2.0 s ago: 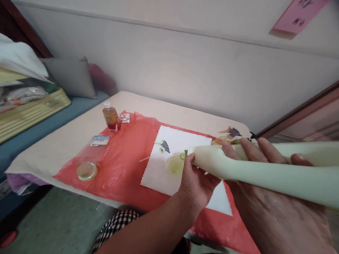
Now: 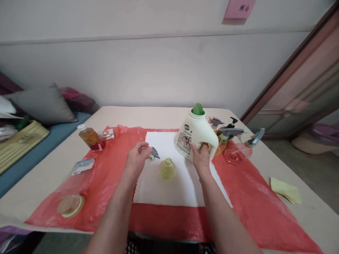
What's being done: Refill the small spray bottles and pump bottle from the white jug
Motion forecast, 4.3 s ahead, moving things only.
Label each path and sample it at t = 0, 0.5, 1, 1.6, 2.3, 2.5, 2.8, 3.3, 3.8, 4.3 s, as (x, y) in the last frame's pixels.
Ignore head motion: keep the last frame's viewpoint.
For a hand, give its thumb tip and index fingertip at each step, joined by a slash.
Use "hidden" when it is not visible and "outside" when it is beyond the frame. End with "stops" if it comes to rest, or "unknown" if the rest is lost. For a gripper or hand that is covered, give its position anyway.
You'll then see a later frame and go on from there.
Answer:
ribbed yellow spray bottle: (168, 169) (167, 170) (162, 171) (162, 164) (167, 159) (167, 159) (166, 167) (162, 164) (165, 159) (165, 162)
grey and pale green spray head: (154, 153) (154, 153) (121, 133) (140, 132) (146, 134) (146, 133) (150, 131) (144, 131) (140, 131) (144, 132)
left hand: (153, 147)/(150, 146) (158, 159)/(156, 156) (124, 134)/(122, 135) (147, 138)/(142, 137) (154, 140)/(150, 134) (154, 140)/(151, 135) (153, 140)/(152, 135) (149, 139)/(147, 134) (151, 140)/(146, 133) (152, 141)/(149, 135)
right hand: (192, 144)/(201, 138) (171, 188)/(172, 159) (163, 186)/(164, 162) (161, 179)/(166, 157) (167, 170)/(177, 155) (168, 170)/(175, 156) (182, 156)/(167, 161) (183, 156)/(165, 161) (185, 155)/(171, 154) (186, 156)/(167, 165)

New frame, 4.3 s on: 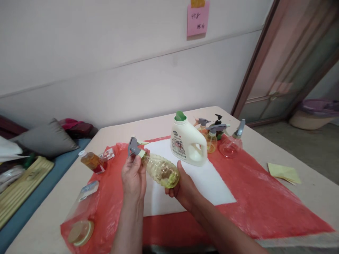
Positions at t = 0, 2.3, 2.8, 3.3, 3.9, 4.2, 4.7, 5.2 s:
white detergent jug with green spout: (187, 141) (187, 141) (187, 141) (186, 142) (172, 144) (166, 144) stops
ribbed yellow spray bottle: (162, 171) (222, 155) (224, 157) stops
grey and pale green spray head: (135, 147) (231, 139) (231, 142) stops
left hand: (141, 154)/(139, 150) (166, 162)/(163, 161) (167, 162)/(164, 162) (156, 159)/(154, 160) (149, 156)/(147, 158) (153, 158)/(150, 159) (158, 172)/(154, 170) outside
right hand: (178, 161)/(162, 173) (220, 152)/(225, 145) (231, 151)/(241, 142) (198, 153)/(200, 146) (189, 151)/(189, 149) (183, 153)/(182, 147) (192, 187)/(189, 171) outside

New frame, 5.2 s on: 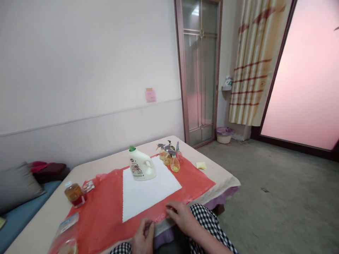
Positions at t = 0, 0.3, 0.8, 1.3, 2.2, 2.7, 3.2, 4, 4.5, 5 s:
ribbed yellow spray bottle: (175, 165) (175, 165) (175, 165) (175, 165) (163, 167) (155, 168) (156, 173) (153, 179) (143, 173) (144, 179)
grey and pale green spray head: (173, 153) (173, 153) (173, 153) (173, 153) (163, 150) (156, 148) (155, 149) (148, 157) (127, 157) (124, 163)
left hand: (152, 220)/(153, 225) (155, 224)/(140, 208) (156, 226)/(132, 212) (154, 216)/(134, 208) (156, 173)/(153, 168) (156, 176)/(145, 166) (155, 177)/(150, 167) (154, 176)/(153, 169) (141, 167)/(137, 163) (129, 163)/(129, 163)
right hand: (169, 210)/(164, 210) (178, 211)/(173, 197) (182, 222)/(177, 187) (178, 211)/(175, 184) unknown

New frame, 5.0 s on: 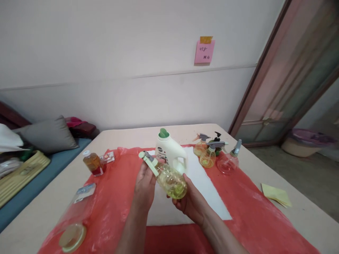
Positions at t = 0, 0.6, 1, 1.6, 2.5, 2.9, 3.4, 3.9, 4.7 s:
ribbed yellow spray bottle: (172, 181) (169, 185) (189, 153) (181, 130) (169, 118) (182, 133) (185, 164) (176, 173) (168, 176)
grey and pale green spray head: (148, 159) (120, 155) (104, 160) (109, 157) (112, 159) (117, 158) (120, 157) (144, 157) (141, 156)
left hand: (157, 162)/(156, 159) (127, 159)/(130, 157) (117, 160)/(118, 159) (122, 159)/(123, 160) (124, 160)/(126, 161) (128, 160)/(129, 160) (128, 159)/(129, 161) (151, 163)/(153, 160) (148, 162)/(148, 160)
right hand: (180, 172)/(169, 182) (178, 179)/(173, 174) (197, 152)/(199, 145) (178, 129)/(186, 115) (166, 123)/(166, 102) (178, 135)/(192, 118) (196, 163)/(197, 156) (181, 178)/(189, 164) (180, 179)/(175, 174)

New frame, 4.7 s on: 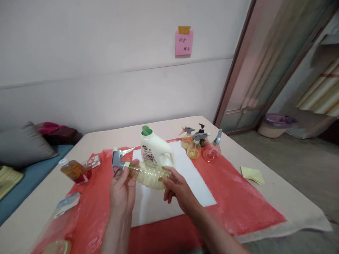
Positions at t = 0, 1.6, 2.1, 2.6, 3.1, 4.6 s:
ribbed yellow spray bottle: (151, 176) (130, 167) stops
ribbed yellow spray bottle: (194, 150) (194, 151) (190, 146) (182, 170) (158, 172) (166, 168)
grey spray head with tube: (200, 136) (200, 137) (199, 137) (183, 137) (137, 141) (78, 177)
left hand: (129, 165)/(129, 162) (132, 162)/(116, 157) (136, 166)/(111, 161) (175, 178)/(164, 158) (153, 170)/(145, 156) (85, 170)/(100, 166)
right hand: (163, 177)/(160, 172) (192, 152)/(193, 146) (188, 151)/(190, 142) (184, 165)/(179, 153) (167, 165)/(155, 170) (174, 165)/(170, 161)

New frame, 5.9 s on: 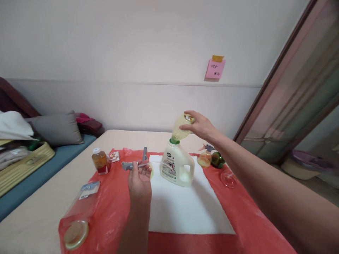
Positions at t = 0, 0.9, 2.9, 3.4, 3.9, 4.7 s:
ribbed yellow spray bottle: (183, 126) (205, 157) (183, 187) (179, 186) (182, 186) (146, 181)
grey spray head with tube: (130, 166) (134, 166) (161, 165) (159, 166) (160, 166) (133, 162)
left hand: (134, 162)/(141, 162) (137, 161)/(145, 162) (170, 167)/(175, 168) (168, 165)/(171, 168) (176, 174)/(176, 172) (145, 163)/(141, 164)
right hand: (181, 127)/(184, 113) (214, 157)/(213, 154) (197, 181)/(184, 189) (193, 182)/(182, 188) (191, 183)/(185, 183) (196, 182)/(194, 181)

